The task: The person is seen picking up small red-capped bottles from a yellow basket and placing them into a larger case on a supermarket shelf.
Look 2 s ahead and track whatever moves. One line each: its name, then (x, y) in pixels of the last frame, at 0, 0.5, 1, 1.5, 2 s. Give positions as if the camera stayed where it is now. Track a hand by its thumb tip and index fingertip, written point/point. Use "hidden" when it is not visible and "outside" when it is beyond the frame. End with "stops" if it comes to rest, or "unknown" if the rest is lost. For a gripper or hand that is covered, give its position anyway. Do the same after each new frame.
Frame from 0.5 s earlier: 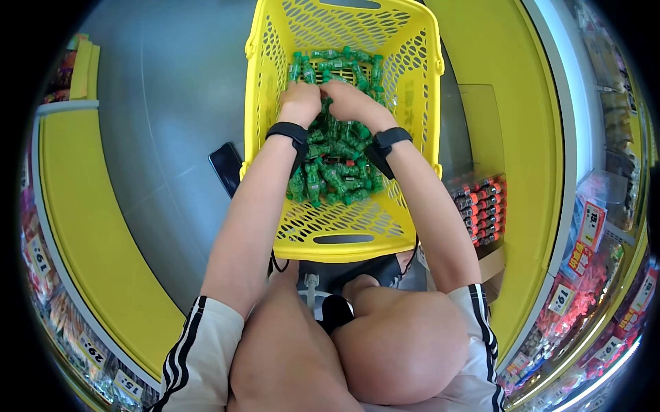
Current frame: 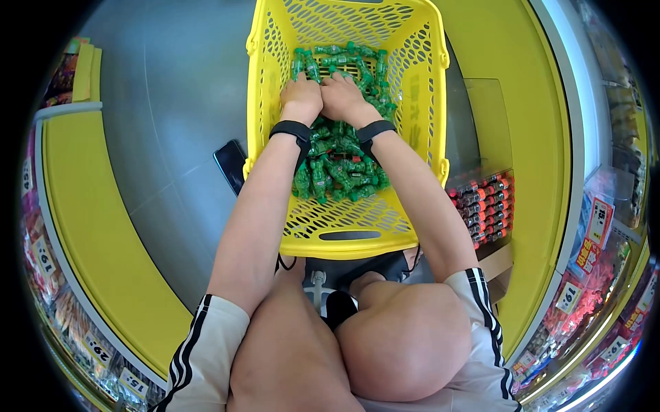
left hand: (313, 90)/(309, 88) (318, 95)/(316, 96) (325, 110)/(322, 103) (332, 133)/(330, 122) (331, 148)/(330, 137)
right hand: (319, 101)/(319, 94) (329, 100)/(329, 96) (348, 110)/(345, 104) (344, 141)/(350, 133) (356, 152)/(363, 144)

